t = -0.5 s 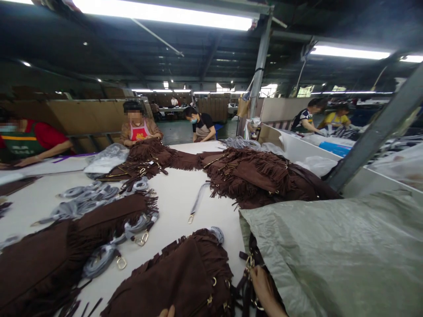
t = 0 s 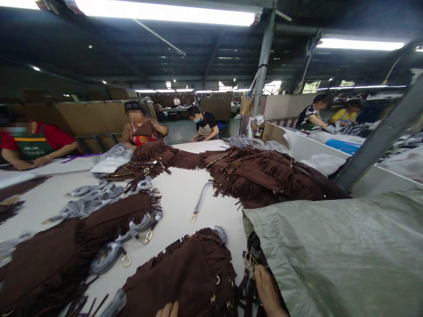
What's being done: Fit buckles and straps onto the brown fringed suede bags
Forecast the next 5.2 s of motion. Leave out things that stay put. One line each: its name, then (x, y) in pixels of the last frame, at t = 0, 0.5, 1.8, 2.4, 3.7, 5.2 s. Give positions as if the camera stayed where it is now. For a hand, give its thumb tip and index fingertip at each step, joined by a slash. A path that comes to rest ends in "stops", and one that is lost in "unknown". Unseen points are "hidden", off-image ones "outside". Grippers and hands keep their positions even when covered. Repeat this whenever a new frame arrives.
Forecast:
short brown strap with gold clasp: (251, 275) (243, 298) hidden (216, 268) (217, 278) hidden

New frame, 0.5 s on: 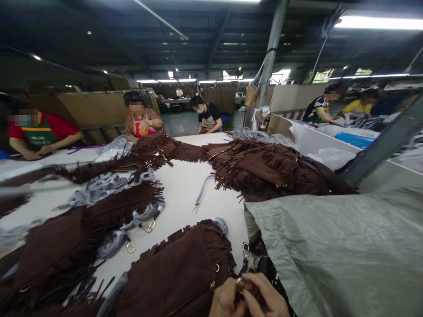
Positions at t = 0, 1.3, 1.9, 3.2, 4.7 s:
short brown strap with gold clasp: (242, 286) hidden (217, 258) (217, 266) hidden
left hand: (244, 295)/(246, 293) (215, 283)/(213, 275) (207, 268)/(212, 269) (208, 267)/(213, 269) (216, 282)/(223, 272)

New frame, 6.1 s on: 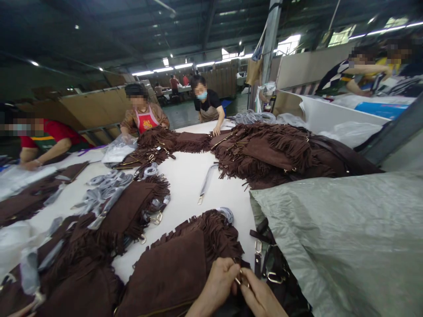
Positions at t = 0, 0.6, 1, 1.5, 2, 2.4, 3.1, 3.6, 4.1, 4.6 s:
short brown strap with gold clasp: (242, 280) (254, 279) (249, 278) (240, 260) (232, 250) (231, 271) (228, 262) (232, 273) (219, 251) (208, 232)
left hand: (240, 265)/(238, 282) (228, 282)/(231, 269) (224, 275)/(229, 263) (216, 273)/(225, 252) (218, 269)/(225, 252) (223, 261)/(225, 261) (222, 260)/(222, 261) (222, 264)/(224, 262) unknown
right hand: (242, 284)/(235, 280) (258, 286)/(249, 275) (253, 284)/(245, 276) (244, 267)/(237, 257) (237, 255)/(230, 251) (229, 256)/(227, 249) (230, 261)/(227, 252) (234, 271)/(229, 266) unknown

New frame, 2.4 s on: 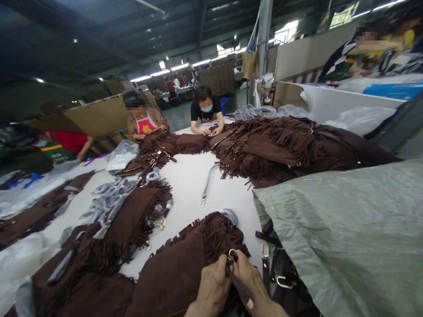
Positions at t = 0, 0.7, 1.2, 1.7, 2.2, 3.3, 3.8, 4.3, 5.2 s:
short brown strap with gold clasp: (237, 277) (233, 269) (239, 281) (226, 258) (214, 236) stops
short brown strap with gold clasp: (266, 263) (266, 263) (266, 263) (266, 263) (266, 263) (249, 267) (256, 272) (263, 276) (256, 274)
right hand: (234, 261)/(231, 254) (235, 267)/(231, 258) (240, 277)/(234, 272) unknown

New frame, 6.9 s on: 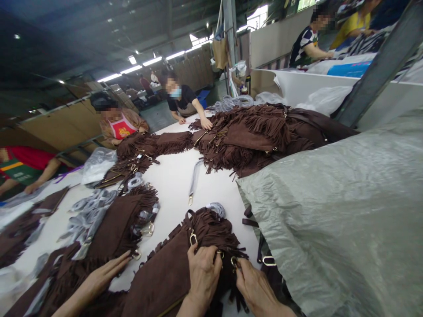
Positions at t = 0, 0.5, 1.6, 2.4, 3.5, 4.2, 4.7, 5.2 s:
short brown strap with gold clasp: (235, 262) (221, 244) (213, 251) (212, 226) stops
short brown strap with gold clasp: hidden hidden hidden (265, 248) (243, 273) (243, 262) (250, 255) (253, 257)
left hand: (215, 251)/(220, 252) (217, 252)/(222, 256) (232, 284)/(238, 277) (220, 265)/(226, 256) (241, 270)/(244, 262) (233, 250)/(237, 253) (249, 285)/(247, 277) (242, 265)/(242, 282)
right hand: (240, 268)/(235, 267) (228, 250)/(224, 250) (216, 251)/(219, 247) (272, 265)/(256, 249) (246, 262)/(246, 264) (243, 268)/(242, 263) (250, 230)/(252, 229) (260, 235)/(257, 239)

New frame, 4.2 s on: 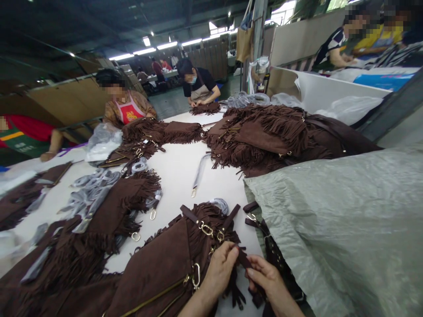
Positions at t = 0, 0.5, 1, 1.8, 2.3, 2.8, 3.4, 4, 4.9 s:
short brown strap with gold clasp: (243, 261) (252, 255) (253, 257) (239, 263) (237, 263) (222, 241) (220, 245) (227, 219) (228, 214)
left hand: (237, 248)/(240, 252) (251, 285)/(249, 276) (245, 264)/(243, 281) (234, 250)/(236, 265) (216, 265)/(218, 248) (216, 248)/(220, 251) (215, 247)/(219, 248) (222, 282)/(231, 259) (218, 263)/(229, 250)
right hand: (247, 268)/(243, 262) (257, 230)/(258, 230) (266, 237)/(261, 240) (247, 271)/(239, 261) (244, 269)/(238, 264) (232, 248)/(225, 245) (230, 251)/(224, 250) (233, 232)/(226, 227) (237, 255)/(228, 252)

